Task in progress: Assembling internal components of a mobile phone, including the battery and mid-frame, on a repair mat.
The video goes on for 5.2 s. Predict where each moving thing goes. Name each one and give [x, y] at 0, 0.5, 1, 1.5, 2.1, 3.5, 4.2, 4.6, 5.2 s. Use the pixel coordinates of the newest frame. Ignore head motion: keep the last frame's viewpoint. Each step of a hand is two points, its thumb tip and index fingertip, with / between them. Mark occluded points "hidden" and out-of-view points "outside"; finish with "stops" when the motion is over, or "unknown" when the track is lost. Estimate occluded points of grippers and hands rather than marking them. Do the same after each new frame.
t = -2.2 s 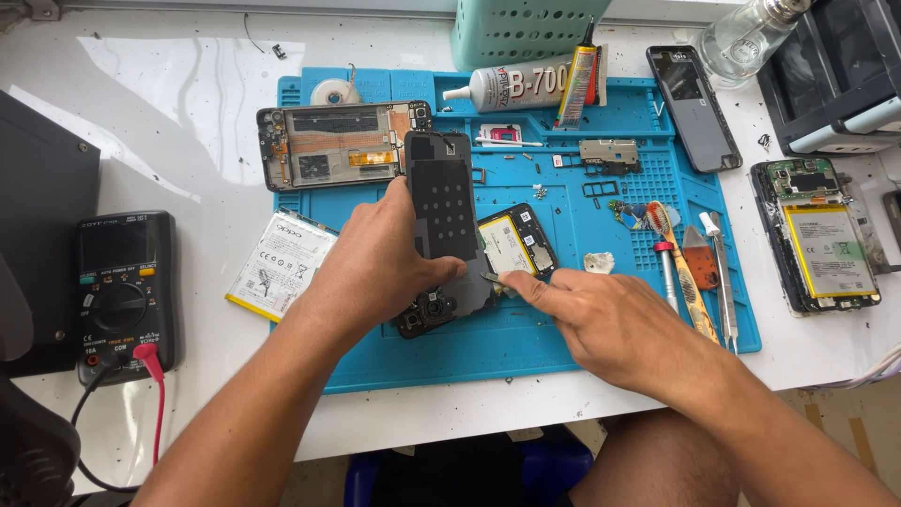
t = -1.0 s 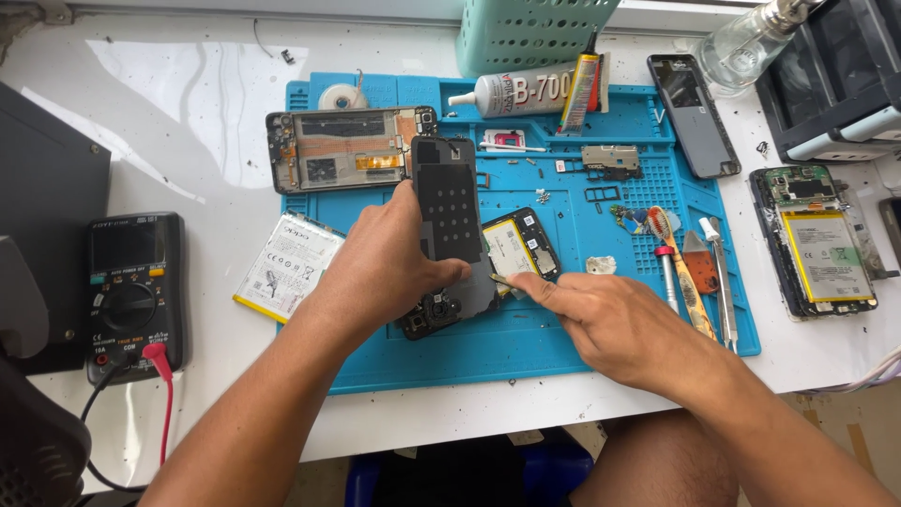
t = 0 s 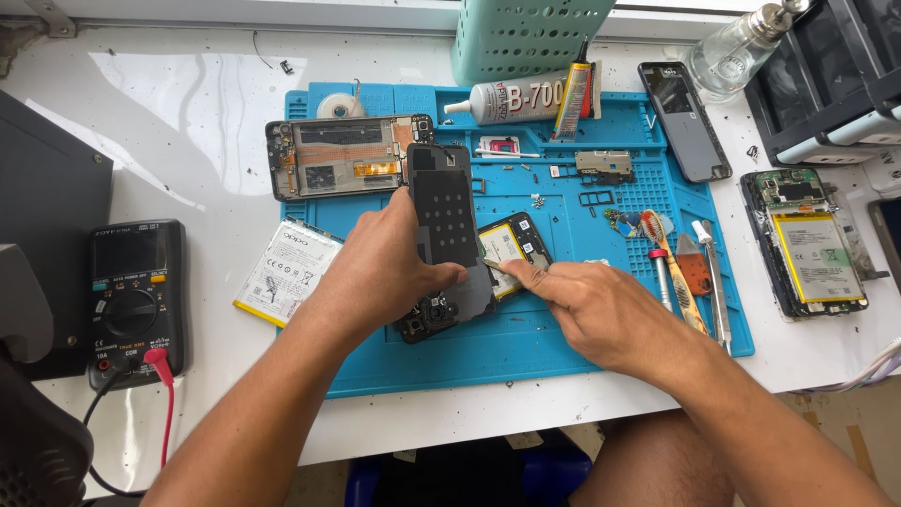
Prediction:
dark gray phone back cover: [446, 234] [445, 232] [444, 235] [443, 237] [438, 231] [445, 246] [450, 232] [491, 249] [495, 237]
thin metal scraping blade tool: [500, 268] [495, 271] [497, 283] [501, 269] [498, 279] [494, 281] [557, 279] [586, 298] [583, 303]
left hand: [460, 276]/[431, 215] [462, 277]/[431, 220] [463, 276]/[437, 219] [455, 278]/[430, 220] [455, 273]/[434, 217] [455, 281]/[434, 227] [468, 266]/[445, 227] [505, 279]/[498, 251] [511, 278]/[502, 244]
right hand: [561, 292]/[504, 262] [552, 295]/[502, 267] [558, 311]/[503, 278] [552, 292]/[515, 274] [549, 301]/[513, 280] [548, 301]/[507, 275] [571, 295]/[536, 259] [584, 322]/[562, 296] [559, 332]/[550, 312]

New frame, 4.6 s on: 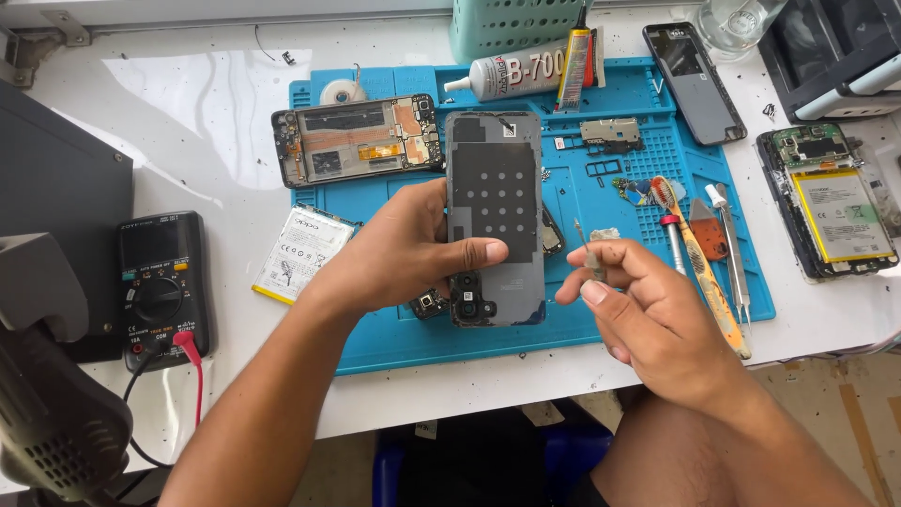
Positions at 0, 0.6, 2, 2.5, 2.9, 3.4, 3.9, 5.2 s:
dark gray phone back cover: [494, 218] [498, 206] [439, 180] [448, 191] [450, 187] [444, 182] [446, 189] [454, 196]
thin metal scraping blade tool: [593, 265] [591, 271] [552, 251] [505, 280] [500, 277] [495, 269] [498, 266] [493, 276]
left hand: [509, 246]/[502, 221] [514, 245]/[506, 214] [464, 208]/[468, 199] [452, 221]/[468, 208] [474, 230]/[479, 215] [462, 222]/[467, 196] [458, 228]/[464, 221] [456, 232]/[450, 233]
right hand: [591, 288]/[570, 264] [567, 300]/[559, 282] [560, 277]/[546, 231] [553, 328]/[510, 274] [545, 319]/[503, 274] [538, 320]/[499, 266] [550, 323]/[500, 263] [546, 322]/[494, 271]

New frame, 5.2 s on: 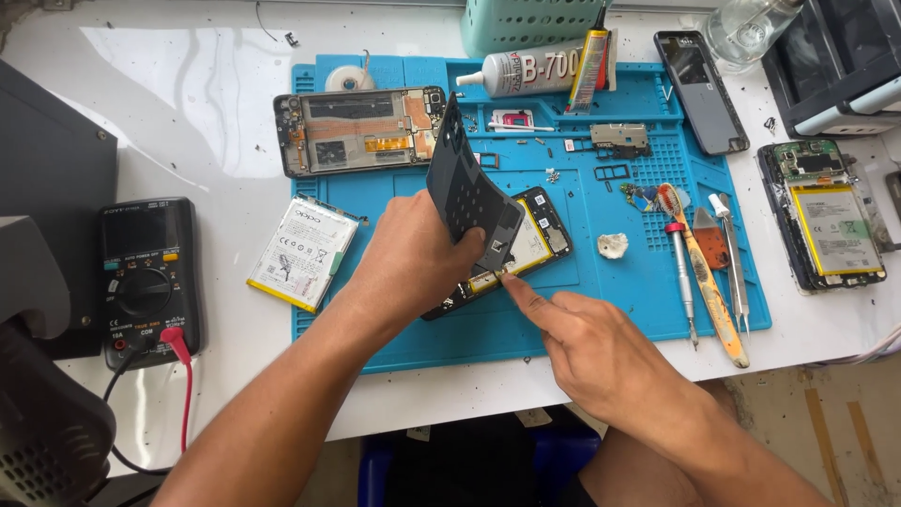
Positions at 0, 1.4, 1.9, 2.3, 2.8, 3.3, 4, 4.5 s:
thin metal scraping blade tool: [501, 277] [506, 263] [516, 269] [518, 277] [508, 269] [509, 261] [522, 260] [516, 274]
left hand: [467, 232]/[459, 232] [466, 234]/[470, 216] [465, 234]/[455, 229] [467, 235]/[465, 220] [467, 234]/[465, 225] [467, 235]/[462, 224] [468, 235]/[470, 228] [466, 238]/[459, 237]
right hand: [553, 326]/[503, 273] [553, 311]/[508, 254] [550, 299]/[513, 256] [570, 316]/[513, 260] [563, 318]/[506, 263] [566, 311]/[510, 256] [550, 293]/[520, 254] [561, 313]/[514, 257]

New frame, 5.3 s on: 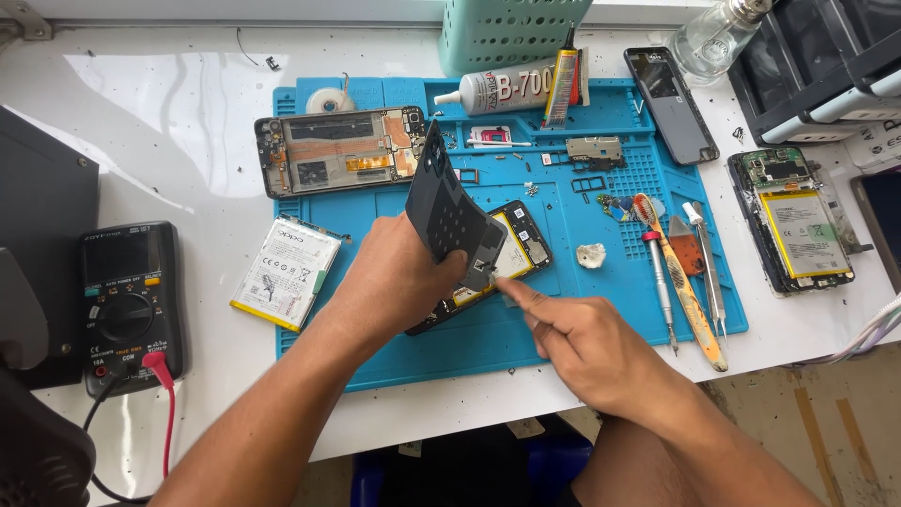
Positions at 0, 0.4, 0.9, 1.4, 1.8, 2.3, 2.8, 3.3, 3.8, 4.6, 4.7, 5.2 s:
thin metal scraping blade tool: [503, 290] [490, 274] [510, 274] [498, 271] [510, 272] [491, 279] [502, 265] [503, 269] [518, 260] [503, 258] [503, 258] [564, 251]
left hand: [446, 257]/[445, 246] [447, 257]/[446, 245] [445, 259]/[445, 254] [447, 258]/[443, 245] [454, 252]/[448, 257] [454, 248]/[448, 260] [447, 260]/[436, 251] [446, 260]/[431, 256] [446, 263]/[436, 252] [447, 265]/[437, 256] [447, 265]/[439, 255] [473, 256]/[471, 263]
right hand: [550, 326]/[501, 275] [540, 320]/[496, 269] [539, 309]/[511, 263] [541, 316]/[499, 264] [543, 309]/[510, 266] [535, 316]/[502, 282] [542, 310]/[505, 258] [541, 312]/[506, 258] [547, 297]/[523, 249] [540, 304]/[506, 251] [540, 302]/[507, 248] [538, 270]/[544, 222]

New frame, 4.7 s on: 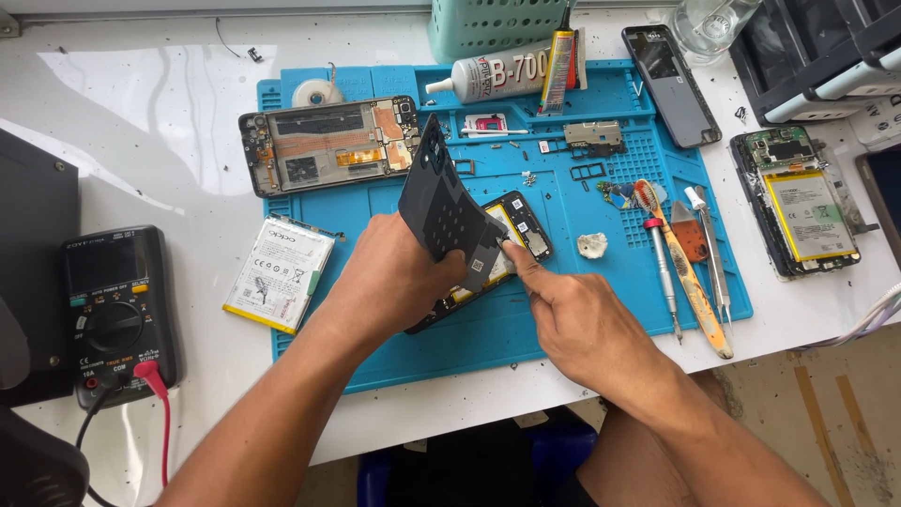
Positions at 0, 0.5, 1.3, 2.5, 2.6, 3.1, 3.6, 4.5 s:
dark gray phone back cover: [445, 208] [437, 196] [442, 205] [428, 190] [432, 191] [425, 183] [431, 185] [438, 198]
thin metal scraping blade tool: [503, 249] [565, 241] [577, 220] hidden hidden [850, 373] hidden hidden
left hand: [445, 258]/[436, 249] [472, 250]/[470, 257] [482, 266]/[482, 254] [475, 247]/[467, 220] [475, 246]/[469, 226] [475, 245]/[473, 229] [485, 252]/[474, 208] [481, 259]/[478, 235]
right hand: [541, 294]/[506, 240] [539, 261]/[544, 211] [553, 239]/[552, 234] unknown

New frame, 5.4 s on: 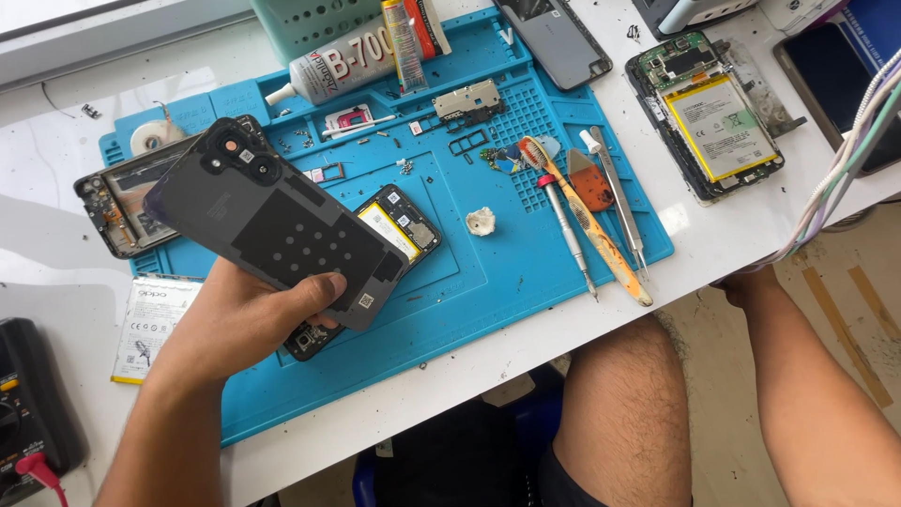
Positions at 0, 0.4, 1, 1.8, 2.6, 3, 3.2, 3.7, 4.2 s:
dark gray phone back cover: [277, 225] [279, 225] [285, 227] [334, 285] [323, 300] [320, 309] stops
thin metal scraping blade tool: hidden hidden hidden hidden [401, 293] [379, 295] [378, 294] [384, 290] [390, 279]
left hand: [341, 277]/[342, 251] [340, 277]/[342, 249] [340, 282]/[340, 256] [324, 331]/[357, 286] [330, 286]/[309, 241] [348, 284]/[293, 277] stops
right hand: [705, 289]/[712, 276] [760, 265]/[769, 248] [722, 275]/[725, 263] unknown

